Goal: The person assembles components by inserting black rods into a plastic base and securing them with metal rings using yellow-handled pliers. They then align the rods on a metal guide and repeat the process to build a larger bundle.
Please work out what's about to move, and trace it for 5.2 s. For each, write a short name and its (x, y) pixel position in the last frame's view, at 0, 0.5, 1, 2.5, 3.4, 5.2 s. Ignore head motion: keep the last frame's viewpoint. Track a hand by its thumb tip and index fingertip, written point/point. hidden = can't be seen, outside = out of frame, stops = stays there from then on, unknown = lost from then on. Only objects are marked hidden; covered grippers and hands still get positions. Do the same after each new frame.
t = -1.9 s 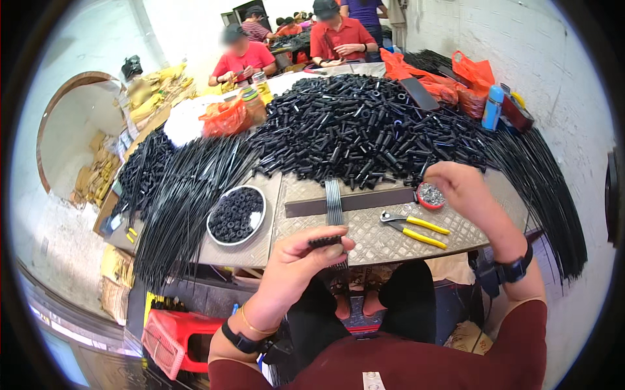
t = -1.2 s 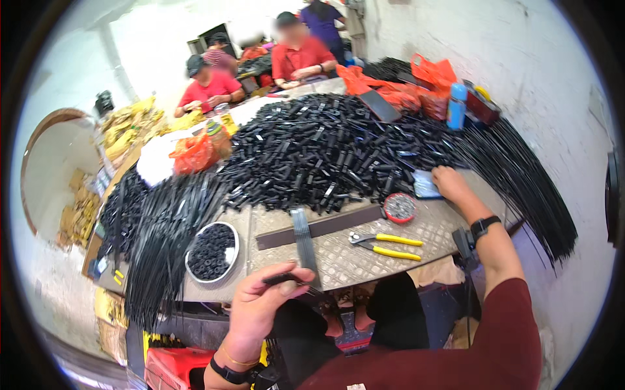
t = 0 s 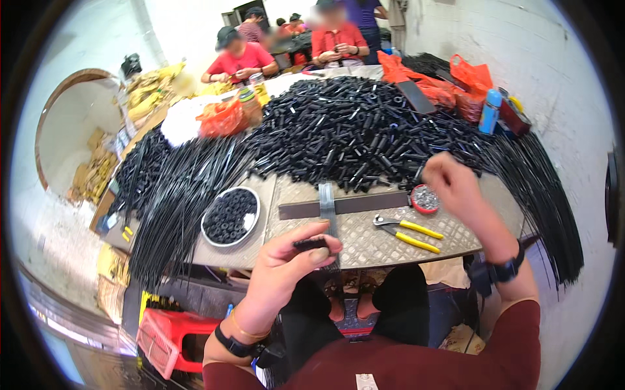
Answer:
bundle of black rods: (330, 242) (319, 252) (318, 255) (312, 257) (310, 257) (323, 262)
left hand: (320, 252)/(327, 226) (317, 259)/(327, 242) (322, 263)/(331, 245) (328, 263)/(341, 245) (296, 246)/(337, 223) (337, 280)/(334, 237)
right hand: (428, 176)/(427, 171) (366, 250)/(349, 243) (374, 250)/(348, 246) (340, 262)/(331, 250) (352, 238)/(356, 236) (457, 184)/(459, 181)

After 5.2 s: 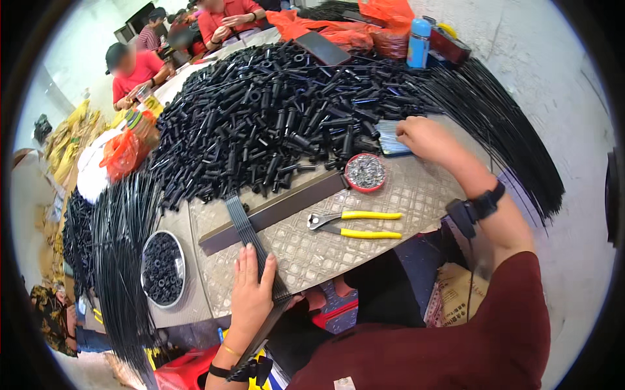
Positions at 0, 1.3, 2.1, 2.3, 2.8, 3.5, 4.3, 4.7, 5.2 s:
bundle of black rods: (271, 288) (288, 307) (286, 299) stops
thin metal wire: hidden (253, 212) (244, 213) (243, 216) (245, 215) (243, 215) (240, 215) (237, 215) hidden
left hand: (296, 298)/(272, 257) (295, 307)/(283, 277) (291, 305)/(282, 277) (304, 310)/(281, 278) (305, 309)/(282, 276) (299, 305)/(280, 275) (305, 307)/(281, 275) (308, 308)/(279, 274) (300, 304)/(279, 274)
right hand: (400, 140)/(401, 135) (267, 206)/(262, 204) (259, 209)/(256, 208) (258, 212)/(255, 211) (259, 209)/(256, 206) (253, 209)/(251, 206) (247, 210)/(242, 205) (242, 210)/(236, 206) (260, 204)/(259, 197)

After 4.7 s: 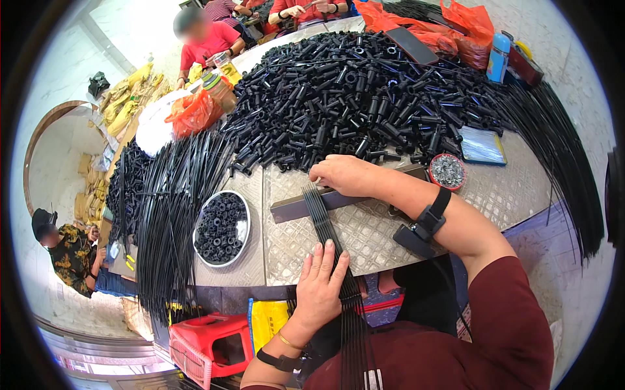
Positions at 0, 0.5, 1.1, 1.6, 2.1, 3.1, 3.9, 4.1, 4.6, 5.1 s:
bundle of black rods: (348, 283) (347, 283) (346, 281) (347, 282) (348, 283) (342, 292) (342, 291) (340, 295) (343, 292) hidden
thin metal wire: hidden hidden hidden (400, 385) (395, 382) outside hidden hidden hidden hidden
thin metal wire: (313, 189) hidden hidden hidden hidden hidden (326, 199) (316, 201) (314, 196) hidden
left hand: (362, 294)/(345, 254) (357, 288)/(346, 254) (360, 288)/(347, 252) (349, 285)/(348, 253) (357, 288)/(351, 254) (355, 289)/(346, 252) (349, 305)/(351, 273) (344, 305)/(350, 274) (348, 298)/(349, 267) unknown
right hand: (320, 185)/(314, 180) (339, 183)/(338, 176) (343, 180)/(335, 179) (339, 179)/(333, 178) (328, 182)/(318, 172) (484, 141)/(483, 138) (475, 138)/(473, 132) (402, 173)/(390, 167) (342, 184)/(337, 182) (338, 184)/(333, 182)

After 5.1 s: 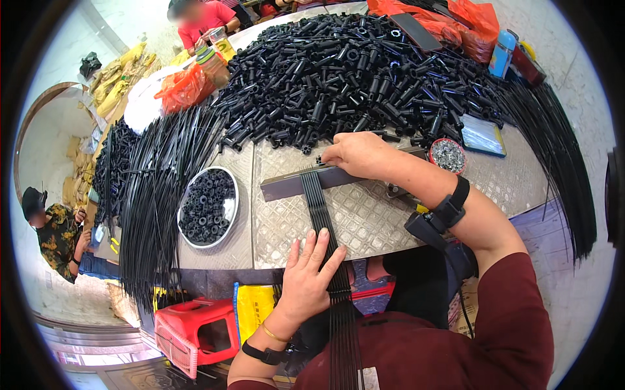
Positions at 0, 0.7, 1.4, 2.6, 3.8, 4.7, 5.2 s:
bundle of black rods: hidden hidden (337, 275) (341, 282) (321, 297) (359, 299) (382, 313)
right hand: (334, 162)/(329, 160) (327, 161)/(322, 161) (314, 165)/(313, 161) (359, 327)/(332, 328) outside (403, 283)/(385, 253) outside/(441, 375)

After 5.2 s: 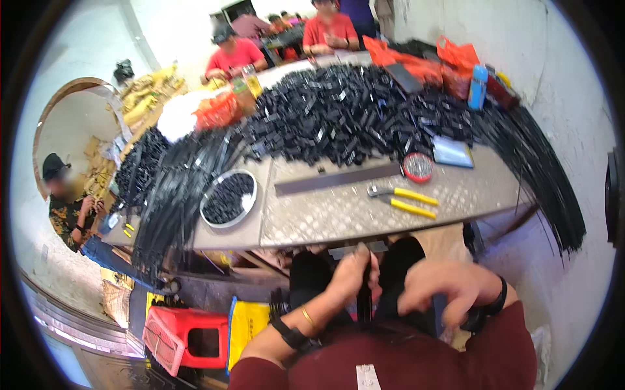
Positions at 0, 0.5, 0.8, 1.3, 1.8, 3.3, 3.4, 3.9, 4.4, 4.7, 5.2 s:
bundle of black rods: (364, 288) (361, 294) (357, 287) (364, 288) (372, 284) (356, 296) (354, 296) (354, 296) stops
thin metal wire: hidden (350, 249) (351, 245) (369, 253) (372, 255) (339, 253) (337, 254) (336, 250) (334, 254) stops
thin metal wire: hidden (348, 245) (349, 241) (367, 250) (370, 252) (336, 250) (334, 251) (331, 248) (331, 251) stops
long black plastic sleeve: hidden hidden hidden hidden hidden (284, 253) (284, 254) (292, 253) (292, 261) (300, 266) (297, 255)
short black plastic sleeve: hidden hidden hidden hidden hidden (303, 245) (303, 246) (311, 246) (314, 250) (316, 249) (324, 248)
left hand: (364, 246)/(374, 262) (357, 245)/(367, 250) (357, 244)/(365, 251) (372, 261)/(373, 258) (321, 139)/(315, 126) (300, 244)/(307, 244) (301, 245)/(307, 245) (312, 247)/(315, 249) (310, 255)/(318, 251) (328, 262)/(318, 245) (328, 260)/(325, 239)
right hand: (431, 324)/(410, 308) (374, 243)/(374, 238) (375, 238)/(375, 236) (360, 277)/(355, 273) (368, 273)/(358, 276) (341, 278)/(339, 281) stops

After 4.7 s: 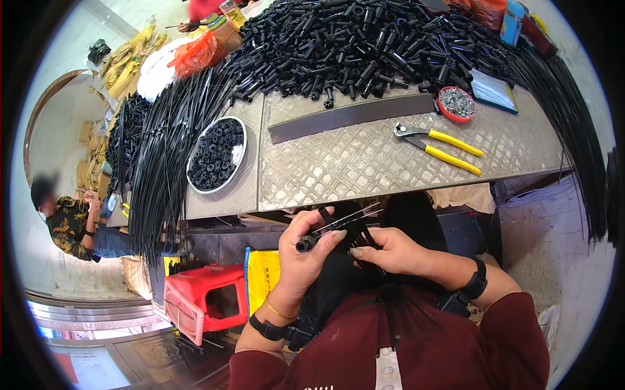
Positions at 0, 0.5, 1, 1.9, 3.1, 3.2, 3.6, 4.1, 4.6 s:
bundle of black rods: (375, 267) (377, 265) (374, 260) (383, 257) (371, 264) stops
thin metal wire: (352, 220) (351, 220) (357, 218) (366, 208) (344, 208) (344, 209) (342, 211) (343, 211) (344, 216)
thin metal wire: (349, 216) (349, 218) (355, 215) (362, 205) (340, 205) (339, 206) (338, 208) (338, 208) (340, 213)
long black plastic sleeve: (308, 242) (303, 228) (316, 225) (301, 208) (318, 184) (317, 185) (314, 185) (319, 193) (318, 201)
short black plastic sleeve: (326, 216) (337, 215) (349, 213) (356, 203) (332, 216) (332, 217) (333, 216) (336, 216) (333, 228)
left hand: (343, 235)/(329, 210) (343, 232)/(338, 202) (348, 231)/(341, 204) (319, 221)/(316, 196) (316, 189)/(321, 173) (317, 189)/(321, 172) (318, 189)/(321, 178) (323, 200)/(326, 187) (326, 241)/(311, 183)
right hand: (353, 251)/(354, 254) (359, 251)/(355, 251) (360, 233)/(352, 228) (366, 227)/(352, 215) (343, 229)/(331, 220) (344, 228)/(332, 220) (344, 227)/(332, 220) (345, 228)/(333, 219) (344, 232)/(331, 224)

